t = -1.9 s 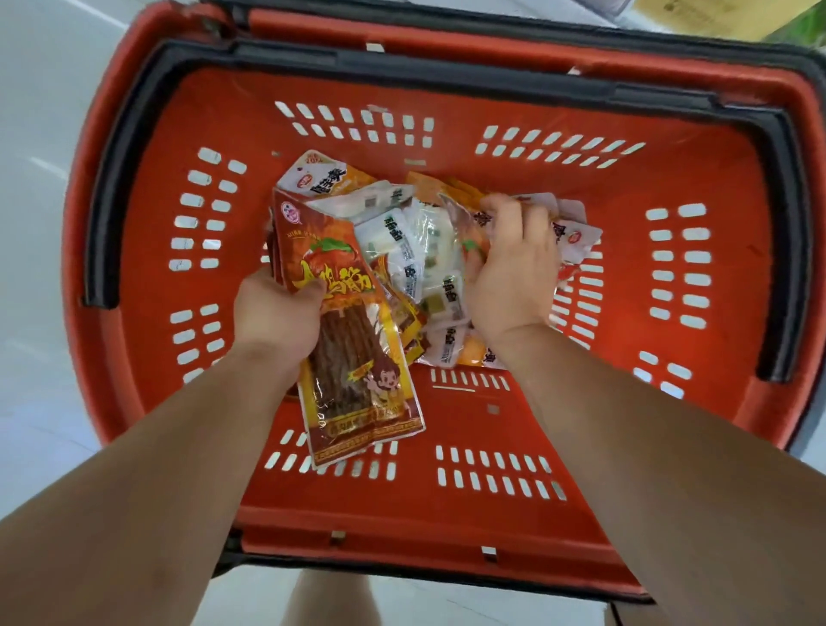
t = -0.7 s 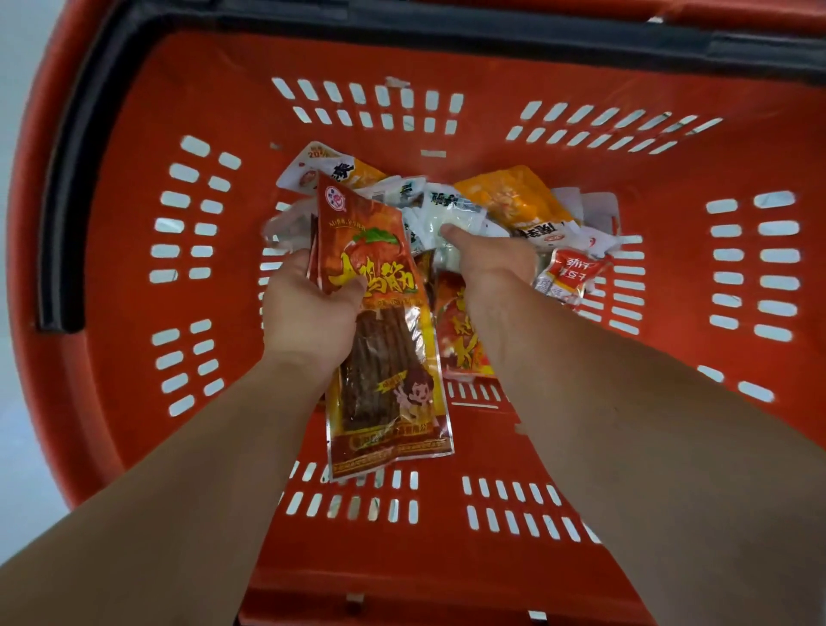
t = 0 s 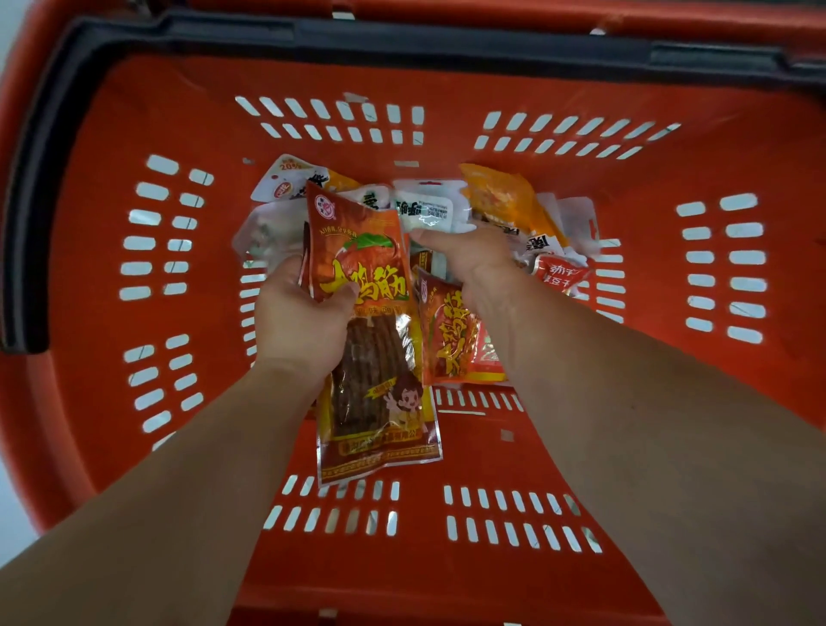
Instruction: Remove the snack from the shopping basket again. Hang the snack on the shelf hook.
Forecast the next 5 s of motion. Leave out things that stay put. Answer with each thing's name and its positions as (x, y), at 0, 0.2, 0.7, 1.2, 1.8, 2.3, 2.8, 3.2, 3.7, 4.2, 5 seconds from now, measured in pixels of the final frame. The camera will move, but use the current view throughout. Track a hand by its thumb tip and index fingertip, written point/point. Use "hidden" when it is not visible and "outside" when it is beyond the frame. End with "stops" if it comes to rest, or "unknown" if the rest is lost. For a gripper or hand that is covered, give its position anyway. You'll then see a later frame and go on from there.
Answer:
bunch of red-orange snack packs: (372, 333) (369, 335) (357, 400) (531, 401) (701, 114) outside hidden hidden hidden hidden hidden
white and green snack pouch: (430, 222) (426, 220) (541, 215) hidden outside (724, 404) hidden hidden hidden hidden hidden
left hand: (351, 279)/(346, 269) (346, 281)/(344, 269) (307, 316)/(294, 303) unknown
right hand: (407, 235)/(430, 233) (413, 236)/(424, 229) (554, 194)/(568, 173) unknown

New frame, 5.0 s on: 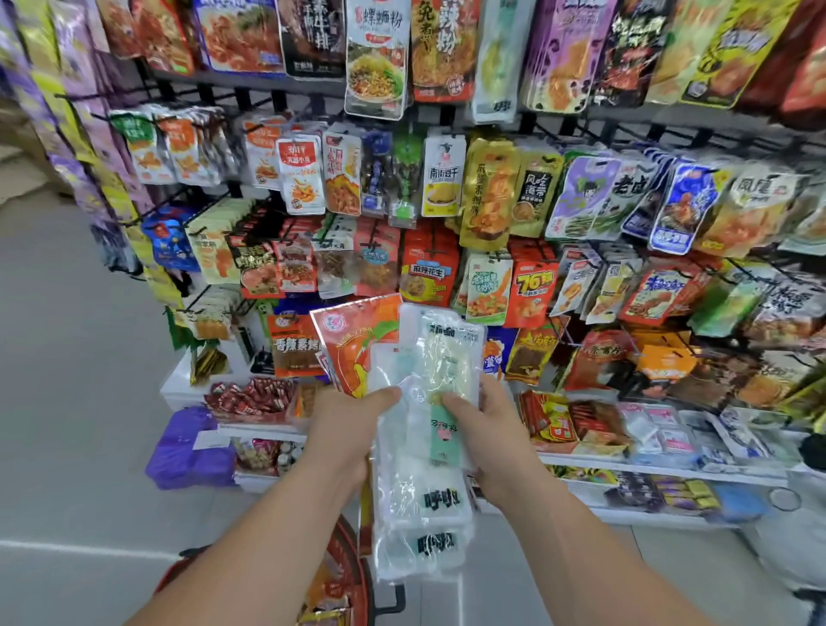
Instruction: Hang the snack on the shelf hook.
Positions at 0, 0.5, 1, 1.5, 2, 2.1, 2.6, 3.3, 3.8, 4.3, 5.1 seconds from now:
bunch of red-orange snack packs: (355, 355) (483, 329) (530, 322) (510, 290) (477, 274) (474, 273) (475, 264) (461, 226) (402, 191) (372, 172) (369, 193)
white and green snack pouch: (448, 391) (594, 345) (627, 337) (589, 304) (579, 275) (577, 273) (596, 272) (620, 249) (561, 105) (493, 197) (477, 198)
white and green snack pouch: (410, 445) (541, 401) (588, 389) (567, 361) (529, 331) (526, 328) (531, 317) (518, 288) (462, 261) (447, 235) (430, 256)
white and green snack pouch: (421, 550) (574, 494) (627, 472) (598, 429) (548, 398) (547, 394) (568, 381) (555, 357) (489, 330) (483, 305) (454, 323)
white and green snack pouch: hidden hidden hidden hidden (520, 253) (518, 252) (515, 238) (512, 207) (453, 171) (425, 145) (416, 170)
left hand: (402, 395)/(396, 394) (528, 364)/(523, 368) (570, 353)/(566, 350) (548, 315)/(542, 310) (511, 300)/(509, 295) (509, 299)/(507, 293) (513, 289)/(514, 287) (500, 255)/(496, 251) (444, 224)/(441, 221) (418, 202)/(420, 194) (408, 221)/(406, 221)
right hand: (443, 393)/(447, 376) (576, 352)/(572, 339) (610, 347)/(601, 341) (585, 312)/(572, 307) (575, 288)/(566, 279) (574, 286)/(566, 282) (581, 277)/(574, 271) (606, 195)/(591, 201) (596, 109)/(629, 72) (496, 216)/(529, 184) (479, 238)/(493, 235)

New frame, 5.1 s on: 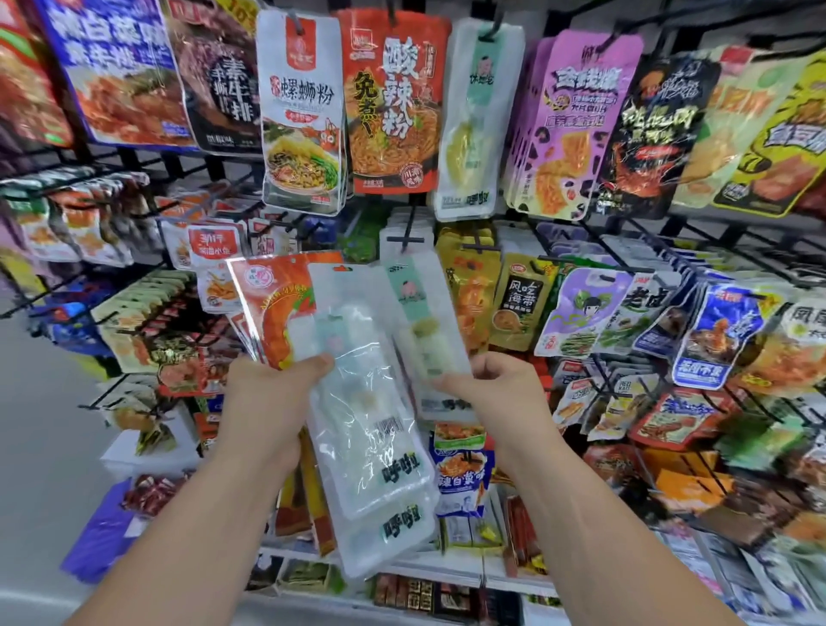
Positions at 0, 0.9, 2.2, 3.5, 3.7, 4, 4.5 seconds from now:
bunch of red-orange snack packs: (276, 323) (212, 251) (214, 206) (271, 270) (276, 269) (276, 266) (271, 271)
white and green snack pouch: (430, 338) (480, 259) (475, 132) (475, 120) stops
white and green snack pouch: (361, 413) (315, 359) (313, 315) (365, 360) (387, 350) (401, 347) (439, 330)
white and green snack pouch: (385, 532) (345, 482) (345, 430) (386, 499) (387, 493) (377, 476) (365, 414)
white and green snack pouch: (348, 289) (320, 216) (320, 176) (356, 225) (358, 220) (353, 225) (356, 242)
left hand: (334, 360)/(330, 361) (289, 309)/(281, 295) (291, 265)/(289, 251) (339, 309)/(337, 302) (340, 304)/(338, 312) (342, 306)/(335, 299) (332, 307)/(325, 303)
right hand: (435, 382)/(455, 381) (485, 156)/(477, 217) (497, 55)/(503, 101) (348, 319)/(383, 270) (378, 308)/(386, 277) (397, 303)/(390, 276) (449, 284)/(451, 280)

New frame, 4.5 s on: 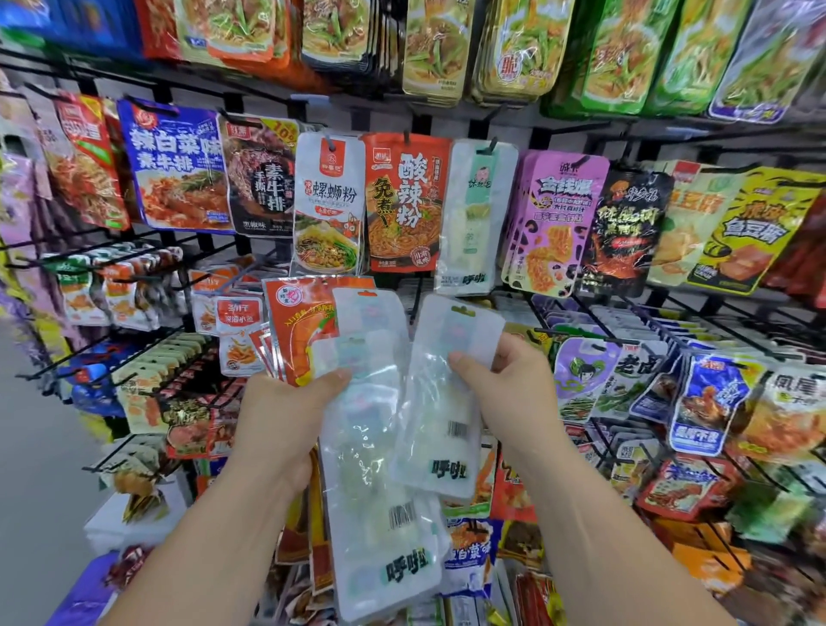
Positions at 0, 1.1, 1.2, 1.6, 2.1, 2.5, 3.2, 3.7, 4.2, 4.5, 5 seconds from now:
bunch of red-orange snack packs: (297, 342) (313, 321) (305, 309) (294, 301) (293, 296) (290, 288) (299, 307) (313, 334) (317, 343) (311, 344) (310, 340)
white and green snack pouch: (447, 398) (459, 401) (466, 391) (490, 283) (485, 229) (479, 221) (475, 215) stops
white and green snack pouch: (377, 478) (388, 463) (380, 448) (372, 431) (367, 422) (364, 408) (370, 432) (389, 469) (406, 474) (411, 466) (437, 469)
white and green snack pouch: (372, 316) (391, 294) (385, 284) (382, 282) (378, 278) (374, 270) (386, 287) (388, 308) (388, 317) stops
left hand: (348, 374)/(342, 371) (367, 361)/(365, 353) (359, 347)/(356, 347) (349, 338)/(346, 330) (346, 334)/(343, 329) (344, 329)/(343, 326) (352, 348)/(353, 340) (365, 368)/(363, 359) (367, 367)/(364, 363) stops
right hand: (454, 354)/(456, 351) (422, 356)/(443, 338) (446, 347)/(455, 342) (493, 222)/(478, 230) (483, 168)/(477, 190) (488, 167)/(517, 200) (462, 243)/(487, 223) (381, 373)/(414, 342) (405, 368)/(408, 350) (383, 392)/(423, 366) (417, 373)/(432, 377)

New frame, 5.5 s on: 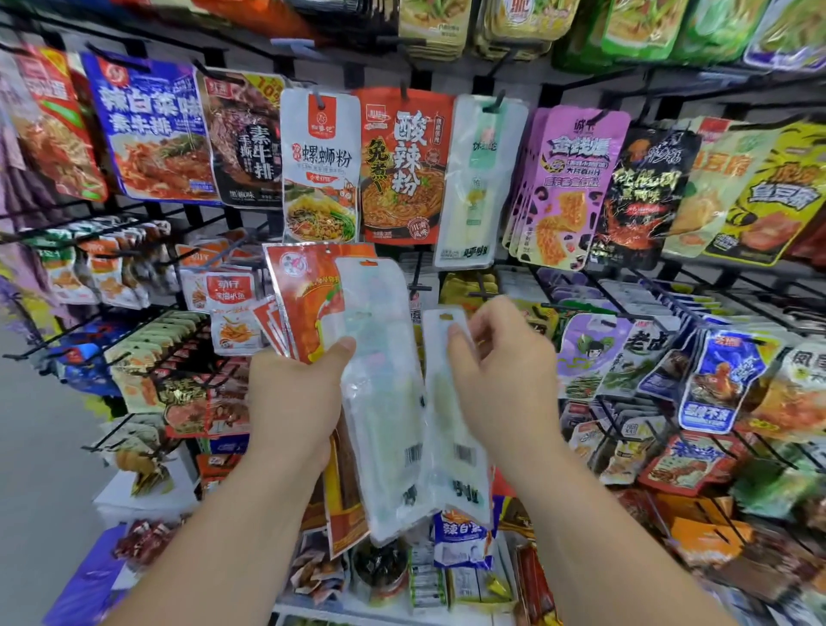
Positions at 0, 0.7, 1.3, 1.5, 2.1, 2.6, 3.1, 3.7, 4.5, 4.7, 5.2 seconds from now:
bunch of red-orange snack packs: (303, 316) (297, 316) (301, 294) (297, 280) (283, 275) (287, 278) (298, 292) (318, 324) (312, 325) (319, 324) (321, 316)
white and green snack pouch: (454, 416) (436, 436) (508, 297) (503, 221) (487, 202) (480, 194) (483, 181) stops
white and green snack pouch: (381, 419) (381, 451) (391, 417) (390, 401) (374, 396) (376, 400) (387, 426) (434, 447) (482, 412) (431, 442) (466, 416)
white and green snack pouch: hidden hidden hidden hidden hidden hidden hidden (372, 453) (395, 438) (386, 445) (409, 441)
white and green snack pouch: (376, 289) (375, 291) (388, 273) (386, 259) (372, 258) (376, 263) (389, 268) (396, 300) (393, 309) (399, 303) (406, 288)
left hand: (349, 336)/(336, 353) (347, 345)/(344, 337) (358, 315)/(341, 339) (350, 311)/(339, 336) (341, 297)/(322, 332) (343, 308)/(325, 327) (352, 329)/(351, 340) (369, 354)/(368, 347) (364, 346)/(342, 347) (370, 350)/(365, 365) (378, 345)/(373, 341)
right hand: (454, 328)/(474, 349) (398, 364)/(424, 364) (516, 209)/(515, 235) (517, 130)/(515, 167) (505, 119)/(516, 158) (499, 121)/(514, 170) (397, 300)/(450, 268) (421, 355)/(439, 354) (484, 329)/(498, 350) (408, 358)/(435, 380) (427, 357)/(456, 339)

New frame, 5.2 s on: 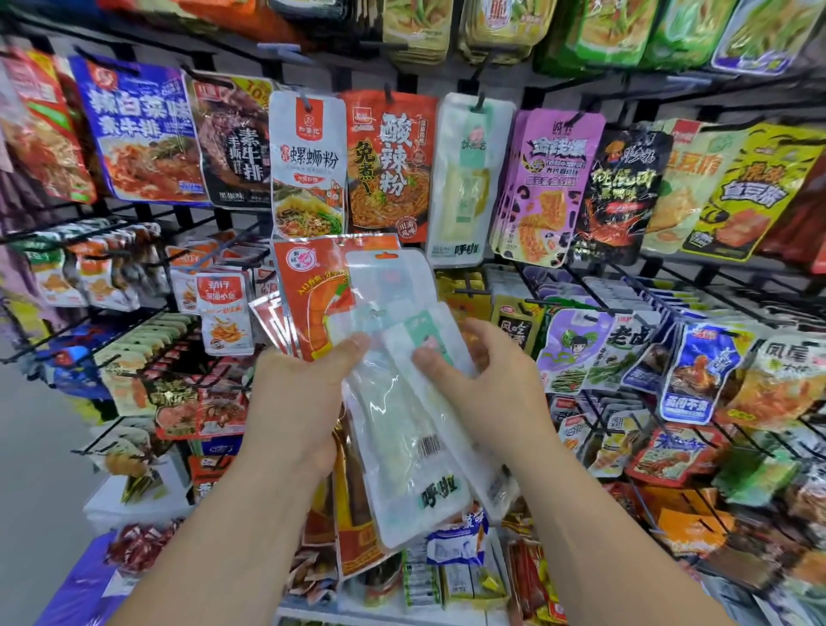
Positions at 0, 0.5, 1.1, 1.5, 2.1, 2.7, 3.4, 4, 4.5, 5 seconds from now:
bunch of red-orange snack packs: (310, 312) (288, 289) (272, 271) (272, 268) (269, 267) (305, 289) (347, 388) (338, 396) (362, 399) (344, 383)
white and green snack pouch: (452, 407) (498, 246) (470, 194) (470, 194) (464, 191) (465, 181) stops
white and green snack pouch: (398, 432) (386, 398) (362, 382) (358, 378) (362, 376) (395, 401) (425, 406) (460, 368) (436, 394) (454, 385)
white and green snack pouch: (392, 284) (378, 275) (357, 260) (354, 253) (354, 251) (392, 264) (392, 284) (378, 345) (389, 342) (376, 335)
left hand: (366, 339)/(362, 337) (343, 311)/(339, 315) (329, 288)/(310, 312) (330, 284)/(297, 292) (321, 287)/(295, 310) (357, 311)/(352, 313) (366, 331)/(361, 320) (355, 321)/(347, 315) (384, 318)/(362, 326) (359, 309)/(352, 304)
right hand: (414, 351)/(442, 334) (502, 165)/(529, 220) (483, 116)/(512, 164) (489, 122)/(520, 167) (475, 160)/(486, 178) (378, 321)/(422, 313) (428, 327)/(422, 347) (480, 294)/(497, 323) (410, 328)/(411, 355) (433, 315)/(446, 323)

